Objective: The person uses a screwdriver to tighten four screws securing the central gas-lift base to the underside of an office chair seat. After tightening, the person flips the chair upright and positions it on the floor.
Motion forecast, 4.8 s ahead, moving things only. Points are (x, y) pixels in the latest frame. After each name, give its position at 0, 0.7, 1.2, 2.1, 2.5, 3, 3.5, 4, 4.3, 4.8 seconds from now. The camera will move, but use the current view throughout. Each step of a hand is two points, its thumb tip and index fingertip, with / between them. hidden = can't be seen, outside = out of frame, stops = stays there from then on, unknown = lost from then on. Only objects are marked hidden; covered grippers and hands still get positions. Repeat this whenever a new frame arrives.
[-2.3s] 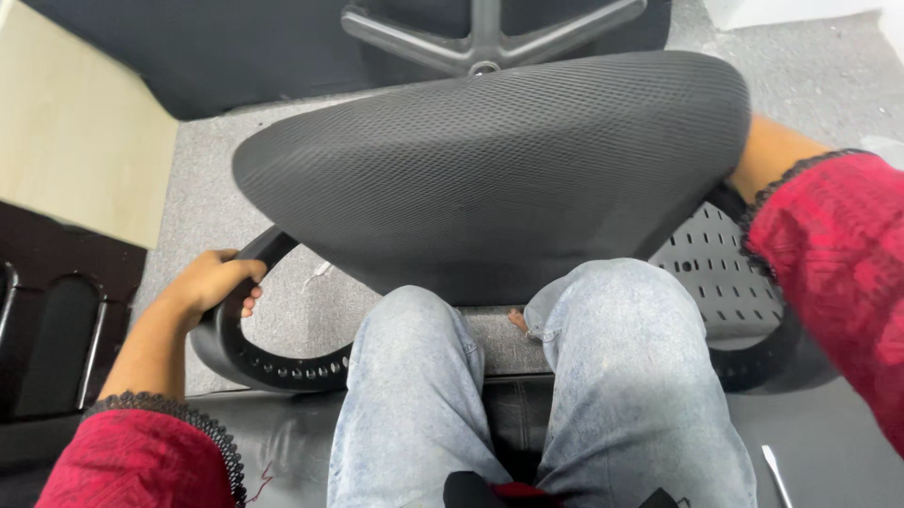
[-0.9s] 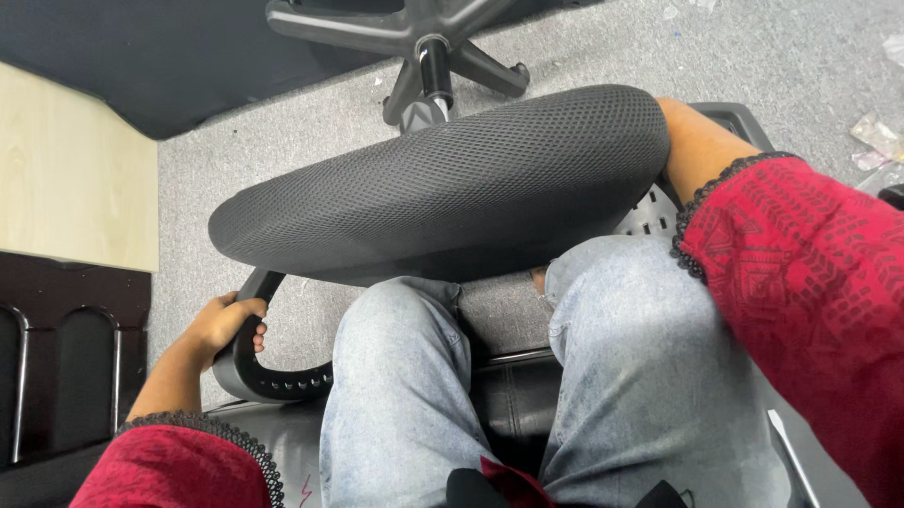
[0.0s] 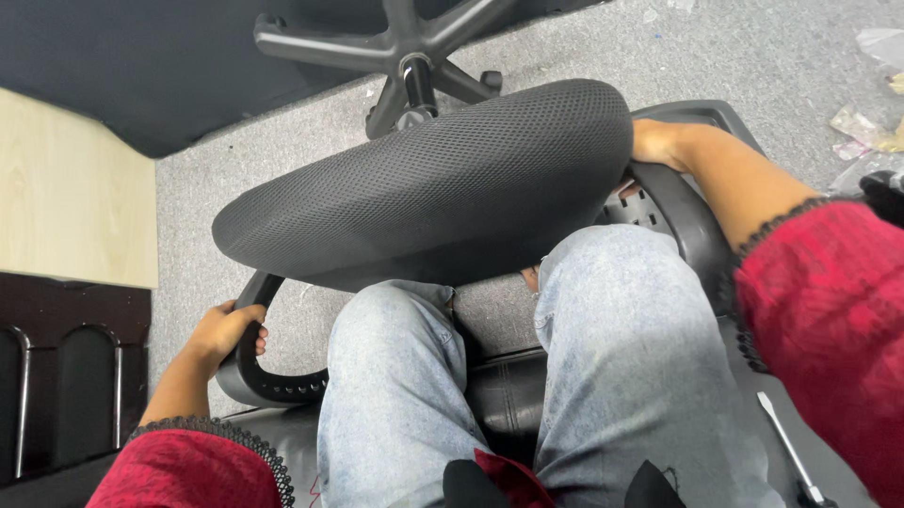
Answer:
black office chair with armrests: (427, 190) (438, 179) (441, 169) (437, 159) (428, 143) (412, 114) (417, 98) (404, 77) (412, 69) (410, 59)
left hand: (261, 313)/(258, 315) (270, 290)/(265, 295) (265, 289)/(265, 300) (261, 316)/(227, 314) (222, 300)/(185, 297) (89, 174)/(54, 160) (77, 93)/(25, 64) (76, 64)/(22, 15) (85, 58)/(27, 9) (108, 61)/(36, 39)
right hand: (598, 139)/(596, 168) (674, 216)/(657, 231) (669, 281)/(653, 242) (686, 237)/(685, 210) (711, 192)/(714, 170) (777, 1)/outside outside (709, 114)/(721, 70) (684, 156)/(729, 160) (683, 125)/(743, 141)

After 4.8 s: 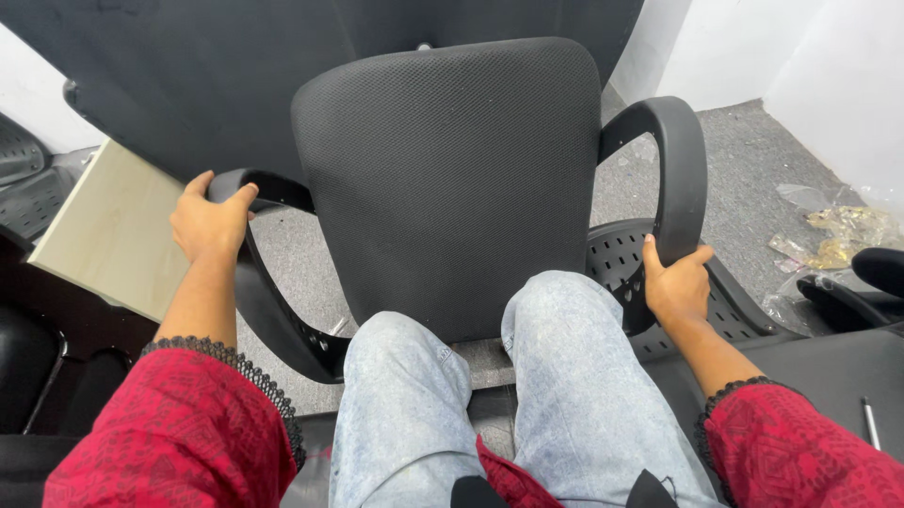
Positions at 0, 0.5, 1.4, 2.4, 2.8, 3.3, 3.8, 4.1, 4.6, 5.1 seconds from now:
black office chair with armrests: (449, 190) (449, 188) (442, 201) (448, 194) (439, 200) (435, 205) (433, 200) (433, 198) (422, 188) (424, 204)
left hand: (249, 187)/(205, 173) (258, 265)/(246, 264) (297, 315)/(268, 324) (262, 279)/(226, 294) (229, 224)/(197, 242) (223, 212)/(194, 223) (249, 267)/(220, 256) (262, 258)/(239, 254) (248, 217)/(225, 221) (234, 206)/(215, 212)
right hand: (647, 239)/(695, 251) (646, 240)/(693, 254) (635, 207)/(697, 214) (648, 178)/(700, 201) (647, 134)/(693, 164) (623, 149)/(674, 140) (613, 238)/(617, 216) (578, 261)/(600, 227) (561, 206)/(588, 184) (565, 185)/(577, 175)

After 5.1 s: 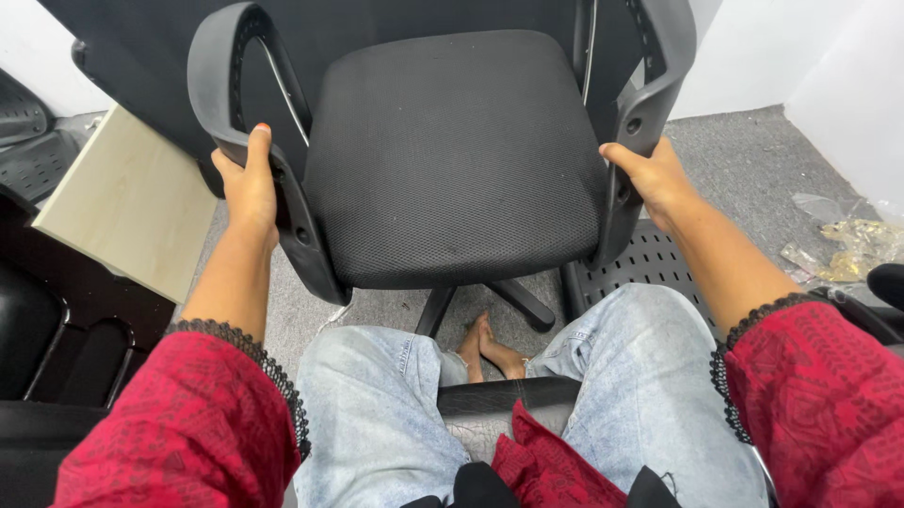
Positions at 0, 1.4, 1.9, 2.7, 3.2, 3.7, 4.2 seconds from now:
black office chair with armrests: (452, 158) (460, 186) stops
black perforated plastic backrest: (643, 271) (643, 271) (643, 271) (643, 271) (781, 236) (783, 223) (854, 209)
left hand: (263, 127)/(240, 135) (491, 257)/(451, 200) (666, 306)/(687, 270) (709, 344)/(718, 302) (700, 345)/(705, 310) (704, 339)/(707, 308) (711, 320)/(701, 287)
right hand: (606, 147)/(616, 141) (607, 275)/(645, 246) (703, 330)/(718, 345) (737, 341)/(736, 368) (729, 343)/(735, 369) (724, 334)/(734, 350) (780, 299)/(793, 314)

